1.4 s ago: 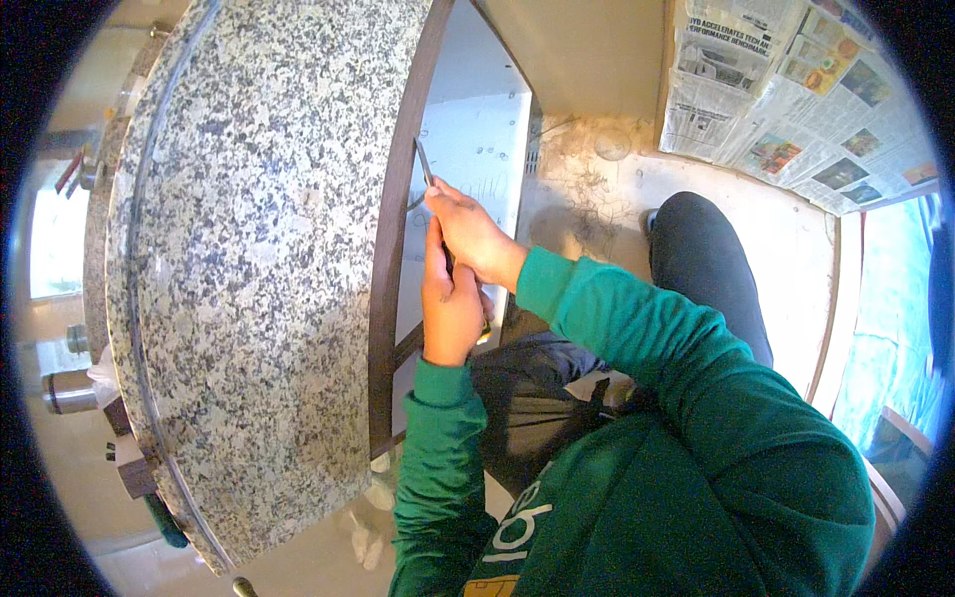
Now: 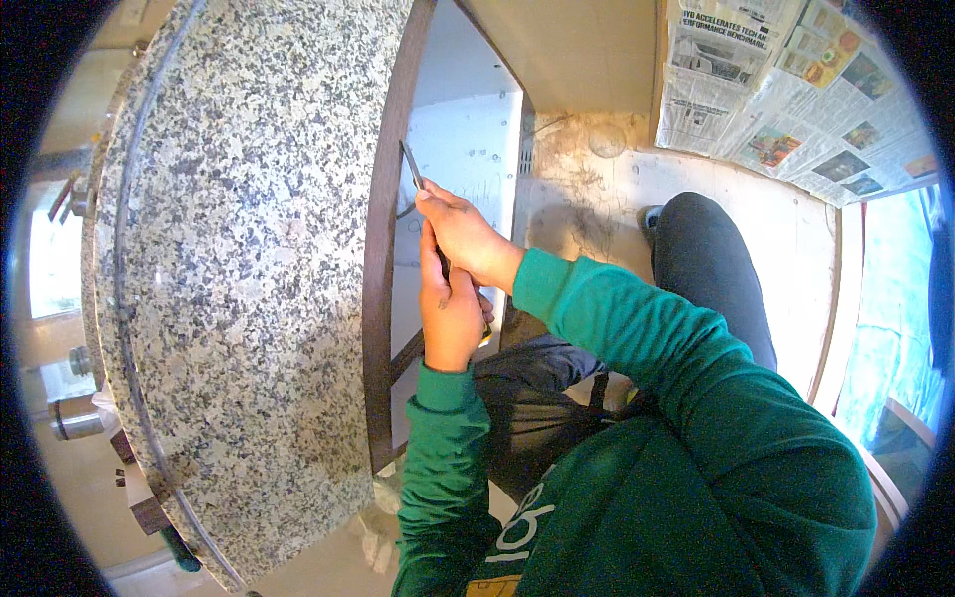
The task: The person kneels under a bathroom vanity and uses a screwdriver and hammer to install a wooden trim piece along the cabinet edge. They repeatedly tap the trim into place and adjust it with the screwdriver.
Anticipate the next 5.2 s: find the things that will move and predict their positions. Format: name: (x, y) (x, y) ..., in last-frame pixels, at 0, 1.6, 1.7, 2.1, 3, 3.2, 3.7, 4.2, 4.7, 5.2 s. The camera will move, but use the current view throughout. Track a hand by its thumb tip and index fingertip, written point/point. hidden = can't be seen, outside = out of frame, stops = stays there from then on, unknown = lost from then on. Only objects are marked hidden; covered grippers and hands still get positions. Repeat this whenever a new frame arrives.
chisel with black and yellow handle: (442, 257) (596, 208) (597, 207) (596, 200) (594, 218) (603, 217) (635, 244) (636, 253) (557, 294) (569, 294)
claw hammer with teal handle: (176, 546) (176, 546) (176, 546) (176, 546) (176, 546) (176, 546) (176, 546) (176, 546) (176, 546) (172, 482)
left hand: (458, 257)/(430, 220) (412, 144)/(409, 138) (413, 142)/(409, 137) (412, 117)/(414, 120) (480, 406)/(446, 388) (519, 436)/(499, 404) unknown
right hand: (422, 196)/(412, 189) (568, 152)/(561, 163) (569, 153)/(562, 165) (567, 147)/(560, 155) (566, 196)/(566, 195) (573, 198)/(574, 201) (604, 223)/(605, 222) (602, 215)/(600, 219) (543, 269)/(567, 258) (157, 506)/(146, 483)

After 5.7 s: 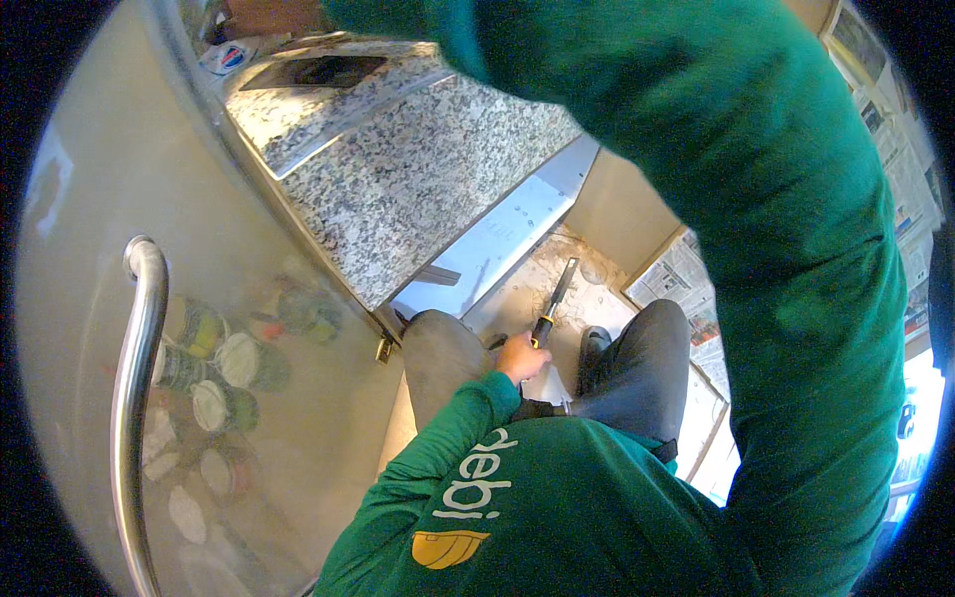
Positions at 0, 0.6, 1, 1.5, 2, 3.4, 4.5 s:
chisel with black and yellow handle: (546, 319) (509, 288) (508, 296) (514, 297) (515, 298) (511, 303) (507, 315)
claw hammer with teal handle: (555, 138) (703, 230) (610, 221) (585, 200) (597, 183) (573, 247) (528, 222)
left hand: (546, 355)/(535, 351) (528, 314)/(517, 309) (522, 318)/(512, 315) (529, 320)/(519, 317) (529, 320)/(518, 316) (525, 326)/(514, 322) (519, 327)/(517, 322)
right hand: outside (700, 193)/(685, 199) (592, 222)/(596, 221) (561, 206)/(568, 203) (572, 194)/(579, 191) (571, 221)/(567, 226) (537, 198)/(535, 198)

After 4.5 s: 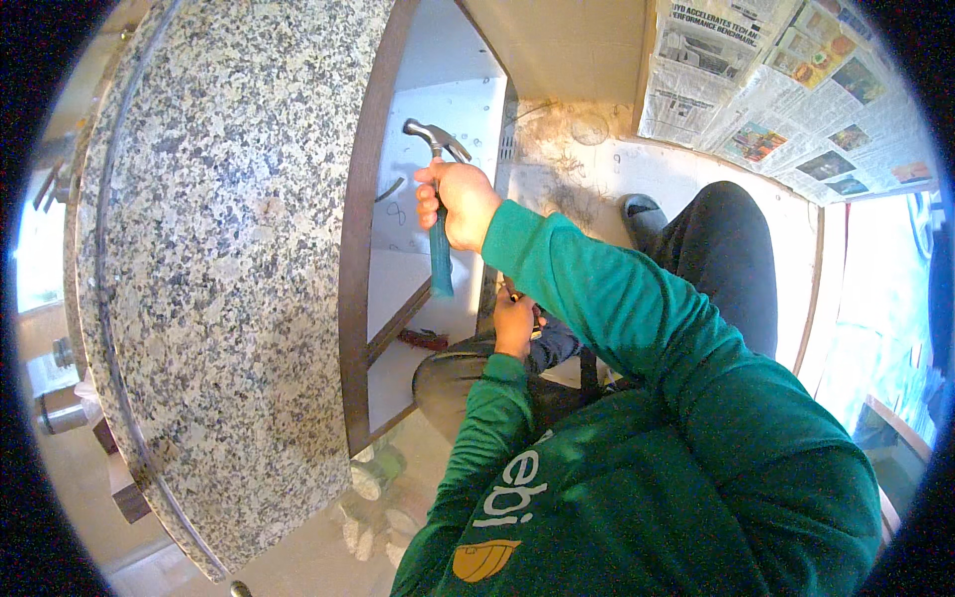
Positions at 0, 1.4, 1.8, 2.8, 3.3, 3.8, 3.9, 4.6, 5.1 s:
claw hammer with teal handle: (439, 206) (421, 136) (416, 134) (461, 166) (426, 166) (434, 165) (431, 162) (426, 172) (434, 189)
right hand: (424, 172)/(421, 176) (407, 116)/(408, 111) (390, 117)/(395, 104) (445, 127)/(441, 141) (428, 113)/(415, 133) (428, 108)/(414, 130) (433, 107)/(418, 129) (417, 114)/(410, 136) (423, 133)/(419, 154)

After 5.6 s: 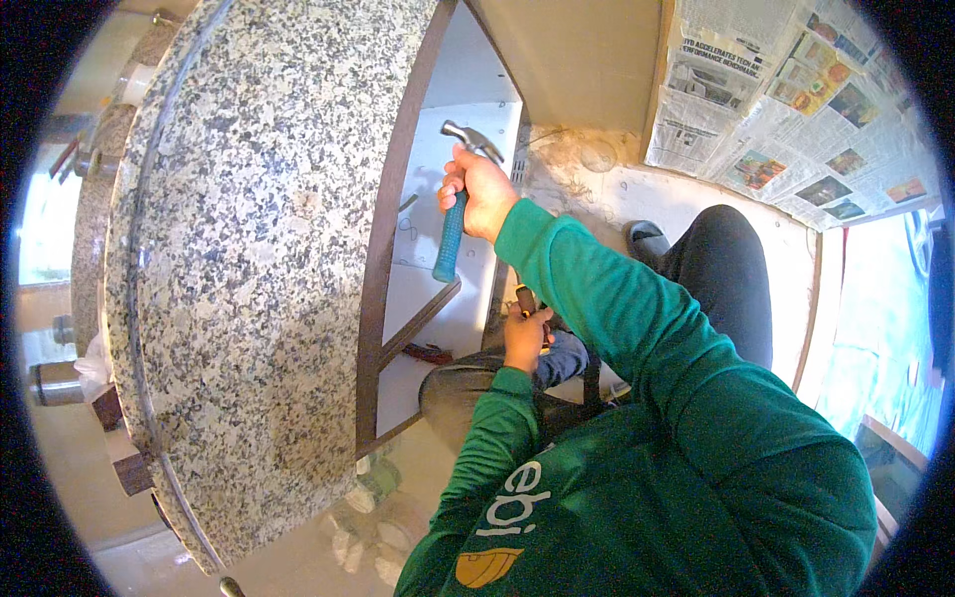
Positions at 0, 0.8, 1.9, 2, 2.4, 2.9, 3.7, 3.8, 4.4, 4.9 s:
chisel with black and yellow handle: (524, 293) (523, 288) (524, 286) (523, 287) (523, 287) (523, 286) (528, 273) (524, 272) stops
claw hammer with teal handle: (457, 201) (439, 139) (463, 152) (453, 147) (461, 132) (507, 143) (651, 172) (627, 124) hidden (125, 457)
right hand: (457, 147)/(450, 165) (426, 106)/(427, 100) (442, 123)/(442, 127) (436, 119)/(435, 122) (437, 111)/(442, 114) (481, 119)/(491, 124) (632, 195)/(617, 165) (608, 193)/(580, 130) unknown

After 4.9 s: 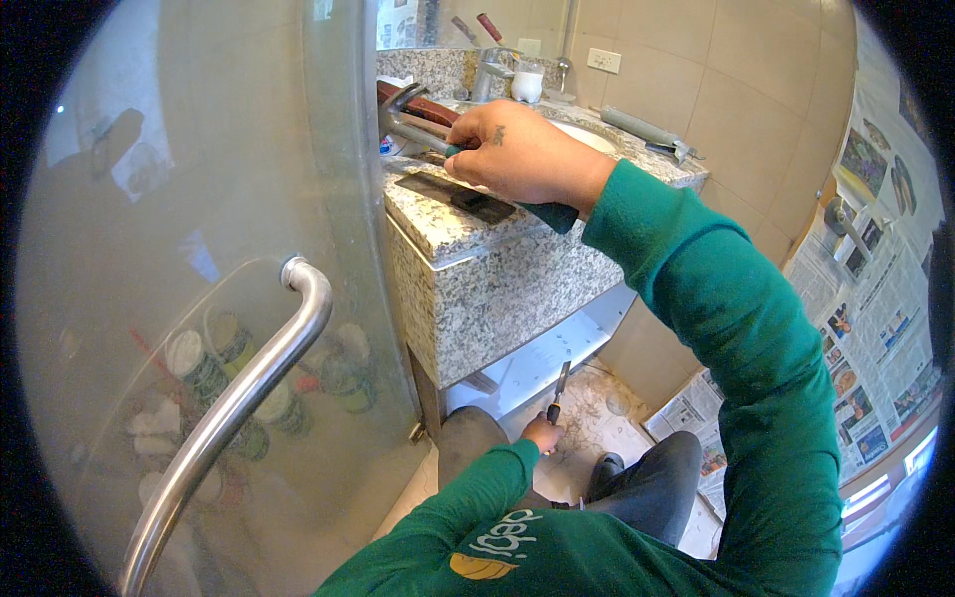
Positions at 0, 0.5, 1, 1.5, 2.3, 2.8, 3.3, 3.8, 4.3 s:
chisel with black and yellow handle: (555, 406) (556, 406) (558, 407) (553, 409) (552, 410) (532, 407) (504, 403) (502, 400) (505, 393)
claw hammer with teal handle: (470, 160) (457, 163) (449, 163) (424, 166) (488, 169) stops
left hand: (562, 432)/(548, 424) (564, 431)/(552, 427) (567, 432)/(552, 427) (560, 436)/(547, 428) (538, 444)/(559, 434) (538, 432)/(532, 431) (508, 417)/(503, 426) (505, 415)/(498, 426) (506, 408)/(502, 417)
right hand: (456, 166)/(462, 153) (445, 172)/(452, 159) (455, 174)/(457, 163) (431, 180)/(433, 162) (594, 404)/(585, 400) (546, 374)/(532, 380) (524, 360)/(504, 378) stops

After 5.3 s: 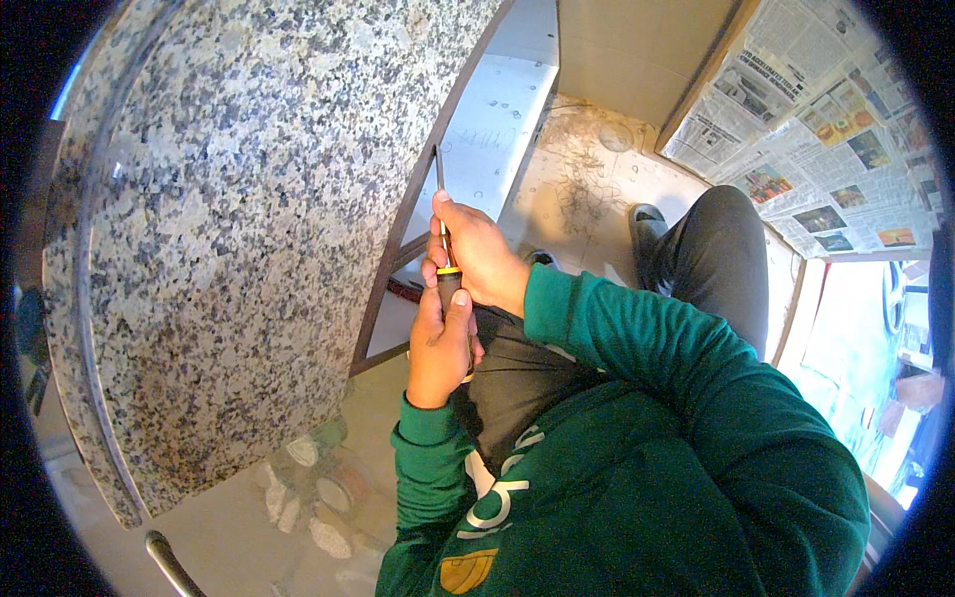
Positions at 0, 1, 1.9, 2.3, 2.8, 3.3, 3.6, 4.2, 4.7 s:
chisel with black and yellow handle: (448, 269) (447, 298) (441, 311) (443, 306) (442, 297) (446, 278) (448, 267) stops
left hand: (462, 291)/(466, 298) (464, 326)/(469, 332) (460, 335)/(460, 345) (461, 329)/(462, 335) (459, 320)/(460, 327) (461, 300)/(460, 311) (465, 290)/(462, 300) (456, 295)/(458, 306) (459, 288)/(457, 300)
right hand: (440, 192)/(431, 229) (431, 205)/(426, 243) (426, 221)/(423, 258) (428, 215)/(425, 253) (428, 206)/(425, 243) (435, 188)/(430, 221) (439, 180)/(434, 211) (433, 179)/(429, 213) (436, 173)/(429, 208)

